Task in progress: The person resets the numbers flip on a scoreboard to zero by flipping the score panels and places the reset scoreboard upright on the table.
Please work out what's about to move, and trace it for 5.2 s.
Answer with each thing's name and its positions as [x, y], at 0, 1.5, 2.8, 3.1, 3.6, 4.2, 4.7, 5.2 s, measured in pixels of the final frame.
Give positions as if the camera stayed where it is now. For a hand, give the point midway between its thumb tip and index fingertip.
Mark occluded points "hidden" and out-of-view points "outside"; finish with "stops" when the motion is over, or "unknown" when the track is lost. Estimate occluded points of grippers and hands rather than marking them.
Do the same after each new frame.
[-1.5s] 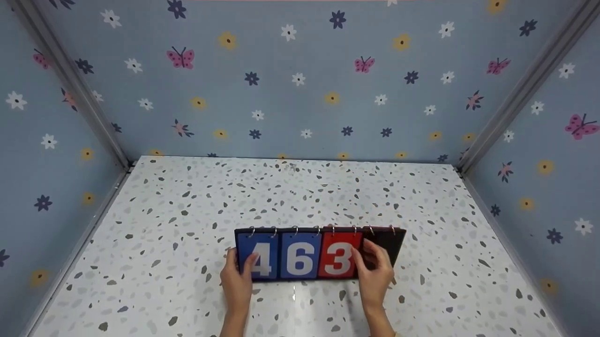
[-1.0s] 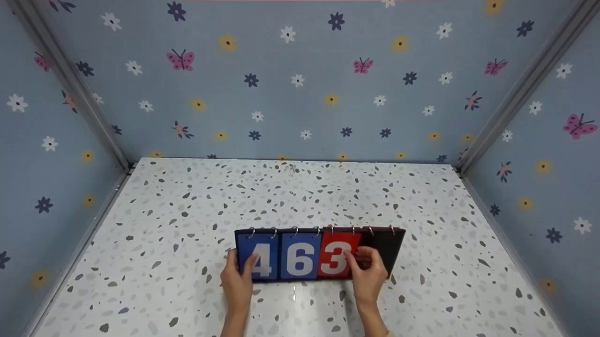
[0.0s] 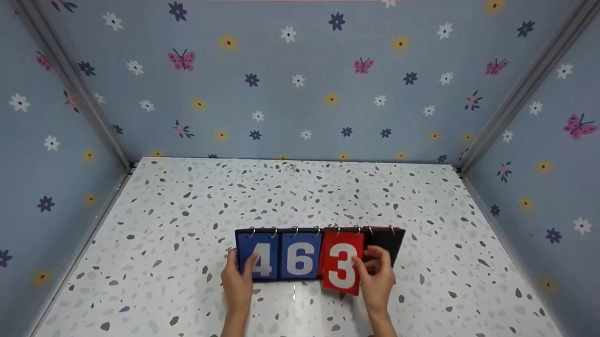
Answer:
red number 3 card: [342, 263] [351, 207] [342, 204] hidden hidden hidden hidden hidden
right hand: [353, 247] [356, 212] [353, 207] [361, 223] [353, 244] [343, 247] [345, 252] [352, 252]

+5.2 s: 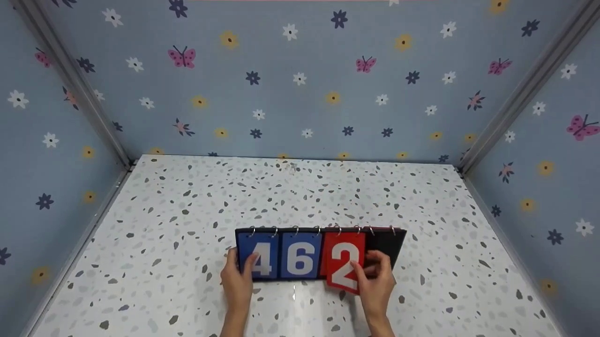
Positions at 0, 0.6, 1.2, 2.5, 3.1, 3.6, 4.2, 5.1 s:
red number 2 card: [344, 262] [350, 270] [357, 246] [343, 198] hidden hidden hidden hidden
right hand: [353, 252] [359, 254] [360, 236] [349, 193] [357, 203] [355, 228] [347, 244] [346, 251]

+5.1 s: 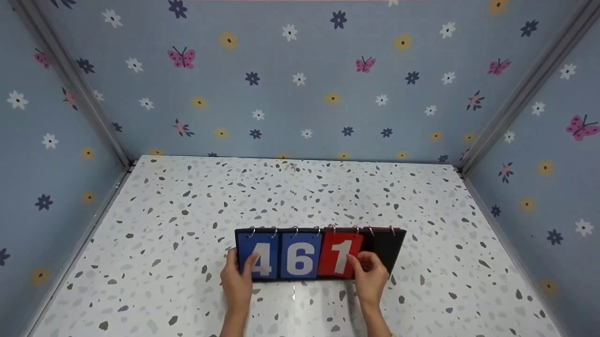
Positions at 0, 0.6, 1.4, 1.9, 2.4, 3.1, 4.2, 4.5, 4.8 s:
red number 1 card: [340, 256] [340, 265] [352, 257] [356, 225] [348, 200] [342, 201] hidden hidden hidden
left hand: [245, 247] [245, 247] [245, 247] [245, 247] [245, 247] [245, 246] [239, 244] [241, 244] [266, 248]
right hand: [346, 251] [348, 254] [359, 246] [361, 222] [353, 199] [348, 192] [379, 228] [388, 233] [389, 238]

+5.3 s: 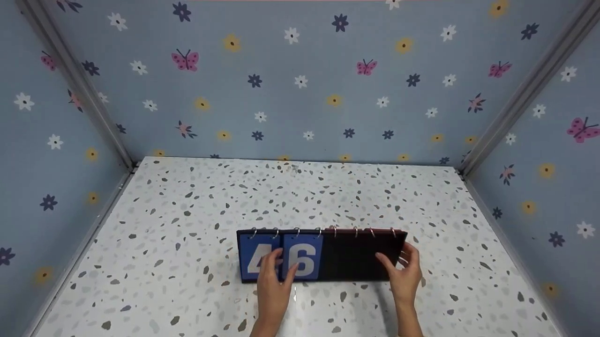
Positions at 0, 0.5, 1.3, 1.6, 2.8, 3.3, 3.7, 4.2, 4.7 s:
blue number 6 card: [302, 257] [302, 257] [304, 264] [302, 270] [306, 256] [305, 218] [303, 200] [301, 203] hidden
left hand: [284, 252] [285, 251] [284, 252] [281, 253] [280, 244] [280, 217] [282, 199] [282, 197] [277, 204]

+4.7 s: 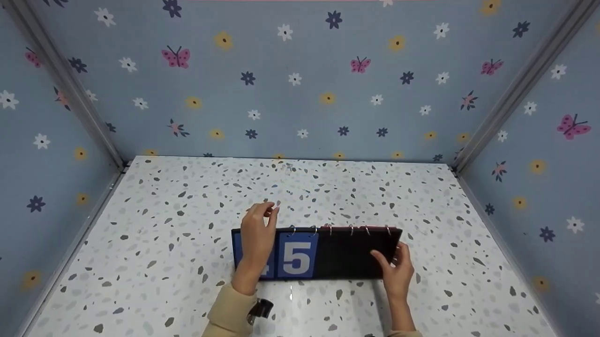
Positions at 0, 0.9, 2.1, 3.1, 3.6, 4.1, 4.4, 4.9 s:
blue number 5 card: [297, 256] [297, 256] [299, 259] [300, 271] [303, 259] [302, 224] [302, 211] [302, 197]
left hand: [271, 203] [279, 246] [280, 255] [278, 256] [277, 249] [278, 222] [279, 208] [282, 195]

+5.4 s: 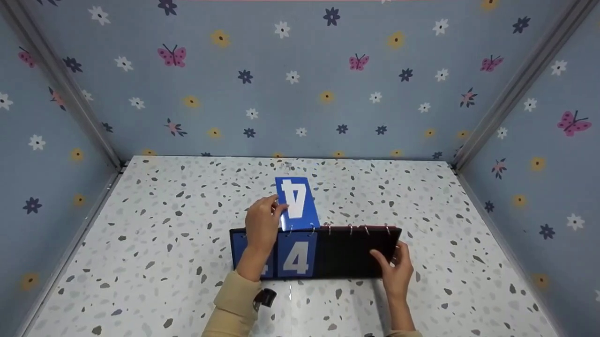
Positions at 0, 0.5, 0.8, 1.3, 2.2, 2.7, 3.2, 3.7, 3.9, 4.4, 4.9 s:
blue number 4 card: [296, 256] [296, 256] [296, 256] [296, 256] [299, 258] [297, 262] [299, 270] [302, 262] [303, 246] [302, 205] [298, 196]
left hand: [277, 197] [273, 206] [274, 225] [274, 243] [280, 255] [276, 254] [276, 256] [277, 248] [275, 237] [279, 204] [278, 195]

